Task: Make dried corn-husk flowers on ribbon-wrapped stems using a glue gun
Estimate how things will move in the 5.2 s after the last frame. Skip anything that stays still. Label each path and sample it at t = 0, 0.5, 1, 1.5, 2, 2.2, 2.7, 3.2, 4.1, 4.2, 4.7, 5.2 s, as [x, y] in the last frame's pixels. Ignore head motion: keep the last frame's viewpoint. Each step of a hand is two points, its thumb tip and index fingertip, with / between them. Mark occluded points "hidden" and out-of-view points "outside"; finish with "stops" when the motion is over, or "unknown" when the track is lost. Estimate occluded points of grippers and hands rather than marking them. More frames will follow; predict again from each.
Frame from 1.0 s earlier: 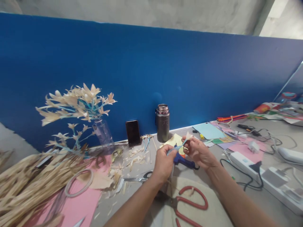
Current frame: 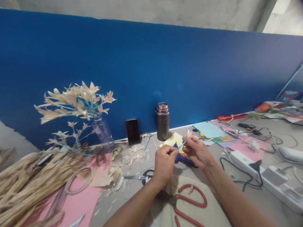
single corn-husk flower on blue ribbon-wrapped stem: [183, 144] [183, 144] [184, 144] [183, 144] [180, 140] [180, 140] [178, 140] [161, 135] [163, 140] stops
blue hot glue gun: [185, 160] [185, 160] [185, 160] [185, 160] [185, 160] [185, 160] [185, 160] [185, 160] [189, 142] [187, 142] [179, 147] [180, 144]
left hand: [177, 151]/[178, 154] [176, 150]/[177, 155] [181, 151]/[178, 156] [178, 151]/[179, 153] [170, 150]/[176, 151] [171, 150]/[175, 150] [171, 151]/[171, 152] [159, 145]/[158, 146] [163, 149]/[159, 148] [162, 148]/[158, 148] [164, 147]/[160, 148] [165, 147]/[160, 149]
right hand: [187, 139]/[187, 141] [185, 139]/[185, 140] [188, 139]/[186, 138] [187, 138]/[188, 139] [174, 145]/[176, 151] [173, 147]/[177, 152] [174, 149]/[175, 153] [179, 158]/[180, 162] [187, 146]/[187, 148] [187, 143]/[185, 147] [179, 147]/[180, 156] [180, 145]/[184, 156]

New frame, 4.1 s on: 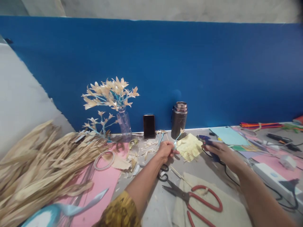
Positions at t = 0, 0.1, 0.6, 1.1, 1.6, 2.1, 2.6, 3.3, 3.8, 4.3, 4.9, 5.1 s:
single corn-husk flower on blue ribbon-wrapped stem: [178, 137] [177, 136] [179, 135] [180, 136] [179, 136] [179, 136] [193, 142] [201, 147] stops
blue hot glue gun: [208, 143] [207, 143] [198, 146] [200, 144] [197, 145] [199, 143] [199, 163] stops
left hand: [177, 146]/[173, 145] [176, 145]/[173, 145] [179, 144]/[174, 145] [180, 145]/[175, 146] [180, 145]/[174, 145] [181, 145]/[175, 146] [192, 150]/[186, 150] [196, 159]/[192, 156] [196, 155]/[189, 152] [196, 157]/[189, 153] [196, 158]/[191, 155] [196, 160]/[192, 157]
right hand: [204, 147]/[203, 150] [206, 144]/[201, 148] [197, 146]/[196, 156] [198, 145]/[200, 156] [197, 145]/[201, 157] [198, 145]/[198, 153] [198, 146]/[196, 145] [203, 145]/[202, 146] [197, 143]/[201, 147] [202, 143]/[199, 143] [199, 144]/[200, 146] [200, 145]/[200, 146]

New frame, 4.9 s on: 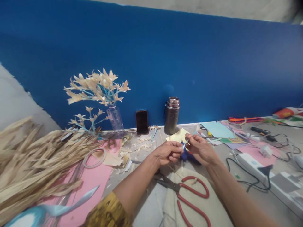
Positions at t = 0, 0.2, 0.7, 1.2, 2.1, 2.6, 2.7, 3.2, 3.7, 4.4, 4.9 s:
single corn-husk flower on blue ribbon-wrapped stem: [190, 139] [190, 139] [191, 139] [190, 137] [173, 131] [170, 129] [169, 128] [171, 130] [171, 130] [180, 131] [190, 138]
blue hot glue gun: [188, 156] [188, 156] [188, 156] [188, 156] [185, 153] [191, 138] [192, 137] [188, 141] [189, 141] [189, 160] [189, 160]
left hand: [186, 151]/[182, 149] [186, 153]/[182, 151] [186, 152]/[183, 148] [185, 150]/[180, 148] [171, 142]/[169, 141] [171, 141]/[168, 140] [170, 140]/[167, 140] [171, 140]/[168, 140] [171, 140]/[168, 140] [178, 142]/[175, 142] [187, 150]/[183, 149]
right hand: [189, 138]/[190, 139] [190, 139]/[190, 139] [187, 138]/[189, 143] [185, 138]/[189, 144] [189, 161]/[190, 155] [190, 142]/[190, 143] [189, 141]/[188, 145] [187, 143]/[187, 151] [187, 143]/[188, 152] [187, 148]/[185, 147] [185, 139]/[187, 144]

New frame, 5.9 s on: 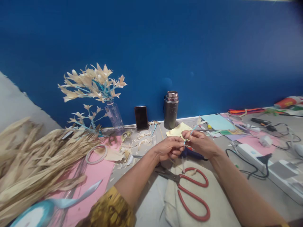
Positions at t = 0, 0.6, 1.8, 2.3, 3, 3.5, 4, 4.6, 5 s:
single corn-husk flower on blue ribbon-wrapped stem: [191, 132] [132, 128] [152, 153] [150, 158] [153, 154] [148, 148] [151, 147] [145, 150] [143, 149]
left hand: [187, 146]/[183, 146] [135, 145]/[129, 148] [151, 159]/[149, 164] [149, 160]/[147, 161] [147, 164]/[153, 162] [153, 165]/[152, 169] [153, 172]/[153, 177] [148, 162]/[147, 164] [146, 160]/[144, 164]
right hand: [188, 137]/[187, 138] [178, 142]/[179, 147] [152, 158]/[153, 162] [149, 160]/[150, 163] [150, 158]/[153, 162] [149, 157]/[152, 162] [153, 160]/[155, 165] [146, 162]/[152, 169] [143, 173]/[147, 173]

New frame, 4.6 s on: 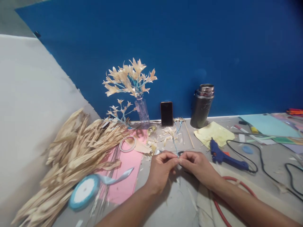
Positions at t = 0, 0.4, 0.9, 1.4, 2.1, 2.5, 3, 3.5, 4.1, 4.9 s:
single corn-husk flower on blue ribbon-wrapped stem: [175, 146] [173, 144] [173, 148] [177, 152] [183, 153] [183, 156] [184, 154] [188, 150] [190, 146] [182, 153]
left hand: [180, 159]/[178, 161] [178, 157]/[175, 161] [179, 159]/[175, 164] [180, 167]/[176, 171] [182, 171]/[182, 173] [182, 170]/[180, 172] [181, 171]/[179, 174] [179, 158]/[180, 169] [177, 162]/[171, 164] [184, 166]/[179, 169]
right hand: [177, 159]/[183, 167] [174, 169]/[178, 170] [174, 170]/[180, 172] [176, 163]/[180, 165] [177, 163]/[182, 167] [179, 163]/[181, 166] [178, 164]/[182, 167] [184, 156]/[182, 157] [185, 153]/[185, 156] [179, 161]/[178, 161]

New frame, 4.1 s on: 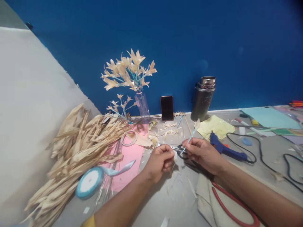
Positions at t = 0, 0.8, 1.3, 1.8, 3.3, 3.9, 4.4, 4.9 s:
single corn-husk flower on blue ribbon-wrapped stem: [190, 139] [181, 145] [129, 110] [164, 121] [214, 115] [204, 127] [176, 128] [170, 138]
small sprig of corn-husk flowers on blue stems: [180, 119] [180, 119] [180, 119] [180, 119] [186, 119] [183, 140] [182, 138] [183, 135]
left hand: [177, 153]/[171, 156] [183, 157]/[179, 160] [148, 133]/[143, 129] [173, 143]/[168, 141] [182, 134]/[181, 136] [178, 141]/[177, 144] [174, 136]/[172, 140] [181, 143]/[179, 143]
right hand: [185, 145]/[185, 148] [179, 152]/[178, 153] [178, 168]/[173, 168] [178, 159]/[175, 161] [189, 133]/[191, 139] [183, 149]/[188, 152] [182, 150]/[181, 155] [180, 153]/[181, 160]

